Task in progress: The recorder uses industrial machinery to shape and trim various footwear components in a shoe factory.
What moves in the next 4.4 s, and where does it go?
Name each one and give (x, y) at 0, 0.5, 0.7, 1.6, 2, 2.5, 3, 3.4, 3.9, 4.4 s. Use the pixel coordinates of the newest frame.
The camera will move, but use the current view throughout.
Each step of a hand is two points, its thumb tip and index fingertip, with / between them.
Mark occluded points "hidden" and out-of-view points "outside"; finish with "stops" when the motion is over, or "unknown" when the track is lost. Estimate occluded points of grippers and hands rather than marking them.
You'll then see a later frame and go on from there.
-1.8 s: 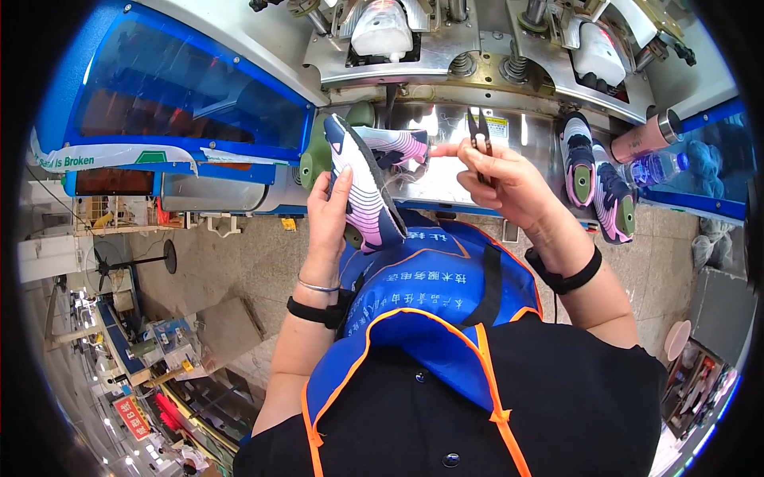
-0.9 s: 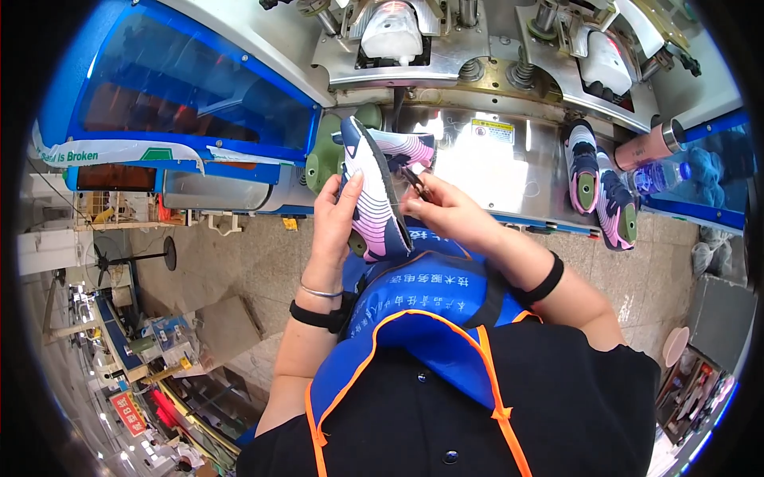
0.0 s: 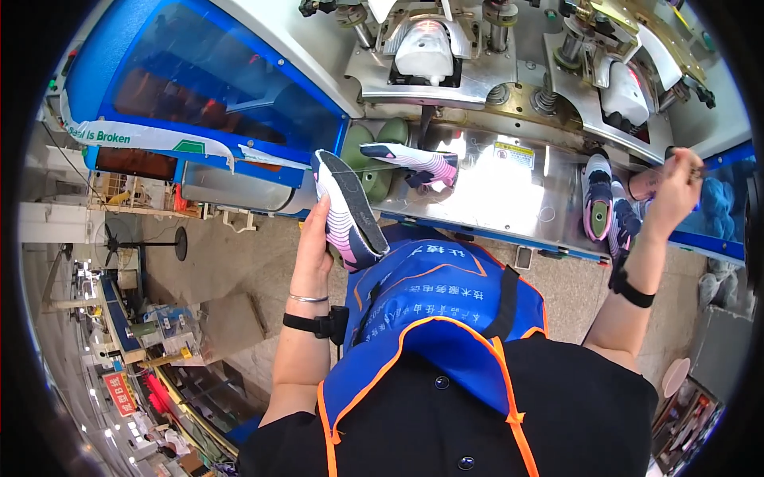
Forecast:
white, navy and pink shoe upper: (346, 211) (415, 203) (400, 209) (303, 197) (405, 185) (407, 171) (347, 157) (307, 159) (439, 131) (369, 125)
black thread snips: (692, 173) (531, 189) (459, 199) hidden hidden (518, 142) (512, 145) (508, 147) (503, 149) (518, 149)
left hand: (323, 196)/(340, 193) (424, 252)/(397, 198) (409, 241)/(379, 195) (319, 213)/(300, 187) (412, 225)/(389, 163) (418, 199)/(388, 150) (366, 172)/(342, 146) (324, 168)/(297, 150) (460, 157)/(418, 118) (390, 131)/(357, 113)
right hand: (685, 151)/(672, 151) (435, 181)/(432, 160) (456, 203)/(457, 208) (651, 152)/(645, 164) (490, 143)/(478, 161) (496, 132)/(467, 126) (565, 136)/(548, 128) (589, 155)/(580, 163) (489, 153)/(468, 158) (577, 168)/(579, 158)

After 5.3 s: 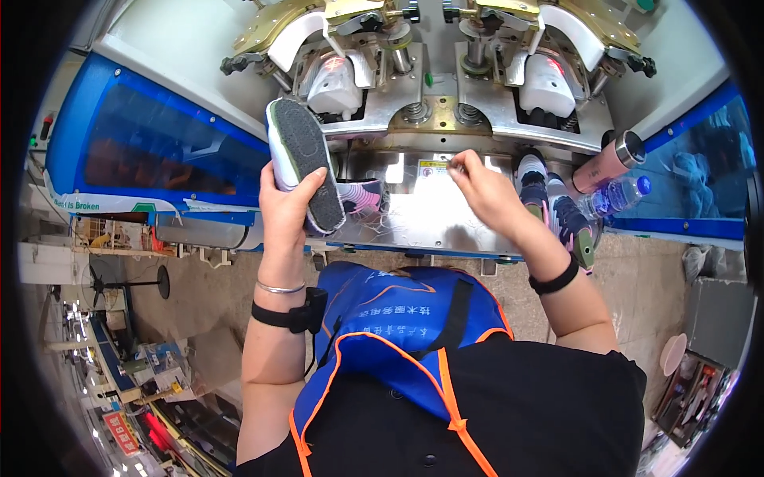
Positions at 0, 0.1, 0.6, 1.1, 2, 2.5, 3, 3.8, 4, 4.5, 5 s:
white, navy and pink shoe upper: (304, 163) (312, 159) (340, 150) (339, 155) (319, 172) (352, 178) (404, 196) (389, 222) (320, 226) (287, 182) (285, 102)
black thread snips: (455, 168) (432, 191) (390, 197) (422, 200) (428, 183) (467, 180) stops
green shoe last: hidden hidden hidden hidden hidden hidden hidden (449, 205) (427, 198) (347, 199) (347, 199)
left hand: (321, 170)/(292, 154) (330, 167)/(299, 150) (361, 164)/(318, 141) (355, 167)/(317, 148) (339, 172)/(306, 163) (329, 176)/(334, 173) (385, 215)/(374, 191) (379, 240)/(381, 232) (306, 243)/(314, 232) (281, 207)/(285, 189) (282, 175)/(296, 152)
right hand: (452, 175)/(458, 164) (430, 200)/(439, 184) (393, 209)/(404, 194) (430, 208)/(439, 197) (427, 185)/(424, 189) (372, 202)/(383, 163) (442, 176)/(406, 177) (463, 181)/(454, 183) (451, 168)/(441, 170) (320, 197)/(325, 159) (268, 114)/(283, 43)

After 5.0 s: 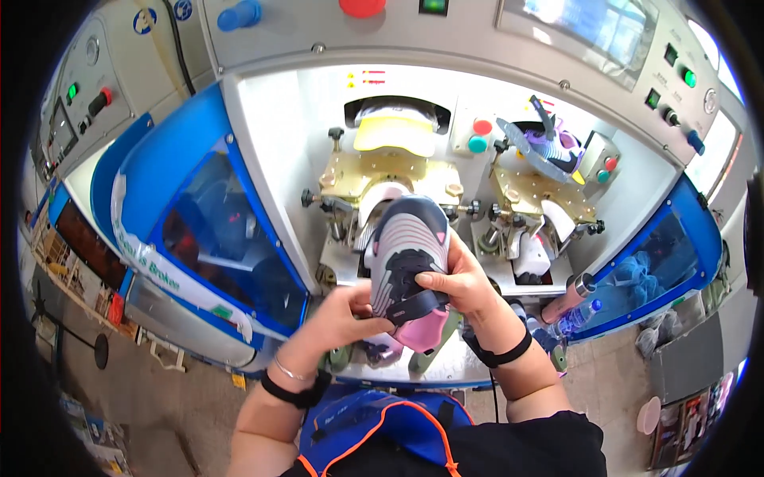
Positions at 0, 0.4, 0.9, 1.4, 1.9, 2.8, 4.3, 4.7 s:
white, navy and pink shoe upper: (409, 270) (366, 239) (363, 262) (376, 271) (420, 231) (379, 112) hidden (458, 140)
left hand: (392, 323)/(396, 306) (341, 241)/(360, 232) (376, 241)/(370, 237) (379, 245)/(376, 234) (412, 257)/(399, 231) (391, 138)/(377, 107) unknown
right hand: (417, 280)/(414, 222) (388, 274)/(387, 208) (418, 232)/(411, 238) (396, 259)/(393, 236) (452, 191)/(455, 183) (411, 114)/(420, 109) (420, 336)/(432, 338) (469, 390)/(471, 390)

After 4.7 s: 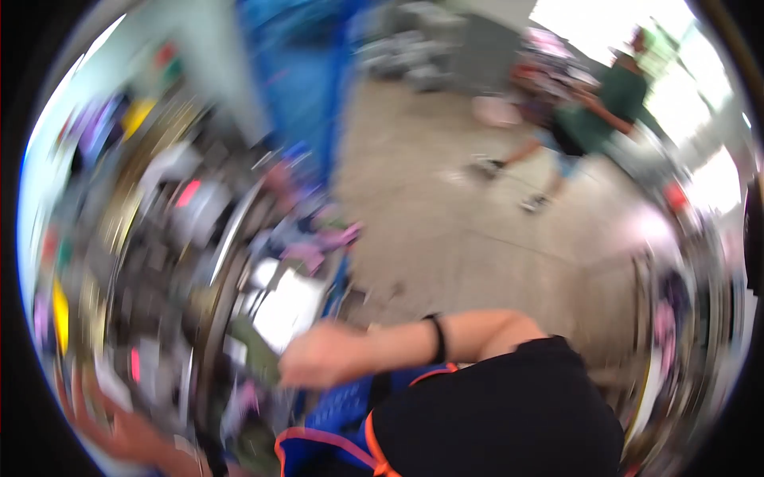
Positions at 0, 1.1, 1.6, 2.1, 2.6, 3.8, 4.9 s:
white, navy and pink shoe upper: hidden (224, 408) (203, 416) (241, 450) outside outside (640, 401)
green shoe last: (229, 435) (229, 435) (229, 435) (229, 435) (229, 435) hidden (639, 406)
right hand: (290, 379)/(295, 370) (236, 385)/(233, 380) (224, 383)/(216, 388) (248, 410)/(249, 419) (263, 399)/(271, 400) outside (624, 402)/(623, 405)

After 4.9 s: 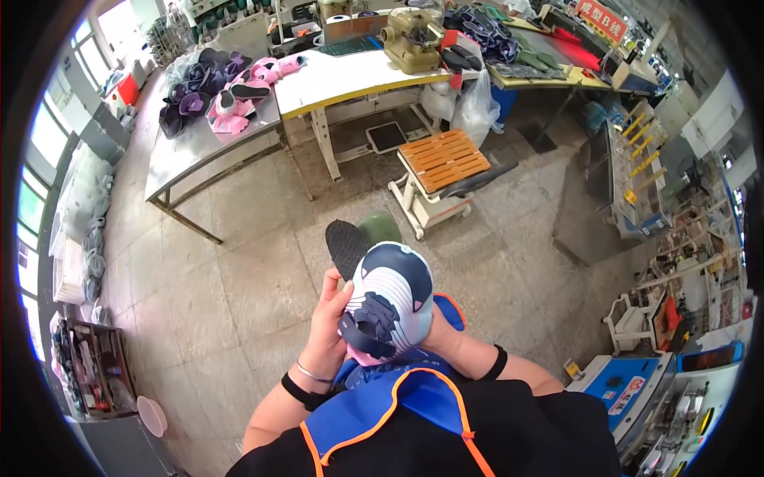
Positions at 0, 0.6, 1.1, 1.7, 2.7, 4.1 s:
white, navy and pink shoe upper: (387, 302) (369, 130) (354, 83) (362, 55) hidden hidden
green shoe last: (380, 229) (370, 93) (361, 64) (365, 42) hidden hidden
left hand: (350, 284)/(344, 272) (348, 123)/(345, 123) (340, 80)/(353, 83) (362, 65)/(353, 60) (465, 240)/(476, 240) outside
right hand: (392, 309)/(389, 273) (386, 110)/(379, 113) (358, 75)/(357, 84) (378, 77)/(379, 86) (402, 316)/(405, 313) unknown

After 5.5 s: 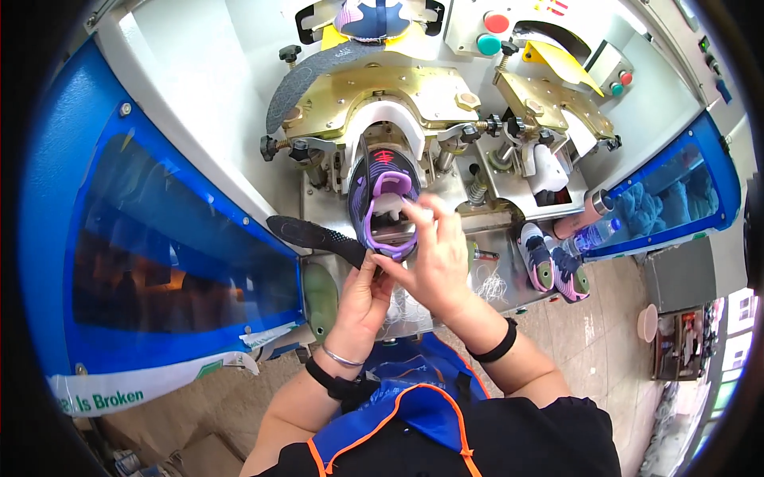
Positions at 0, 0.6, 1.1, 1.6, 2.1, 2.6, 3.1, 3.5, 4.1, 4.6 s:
black thread snips: (485, 254) (485, 254) (485, 254) (485, 254) (485, 254) (485, 254) (485, 254) (485, 254) (466, 250) (480, 256)
green shoe last: (467, 254) (467, 254) (467, 254) (467, 254) (467, 254) (467, 254) (459, 268) (395, 280) (428, 319) (428, 319)
white, navy and pink shoe on green last: (536, 258) (536, 258) (536, 258) (536, 258) (536, 258) (536, 257) (533, 293) (499, 312) (417, 322) (385, 339)
left hand: (367, 252)/(376, 247) (372, 242)/(381, 236) (374, 241)/(384, 237) (372, 243)/(382, 238) (348, 253)/(361, 245) (479, 288)/(475, 300) (441, 289)/(431, 273) (381, 291)/(364, 288) (400, 329)/(421, 307) (359, 336)/(391, 324)
right hand: (389, 253)/(409, 203) (381, 231)/(383, 180) (384, 232)/(384, 178) (383, 234)/(383, 182) (407, 290)/(415, 240) (535, 285)/(553, 265) (552, 308)/(539, 293) (520, 323)/(508, 308) (473, 254)/(476, 240) (486, 263)/(491, 248)

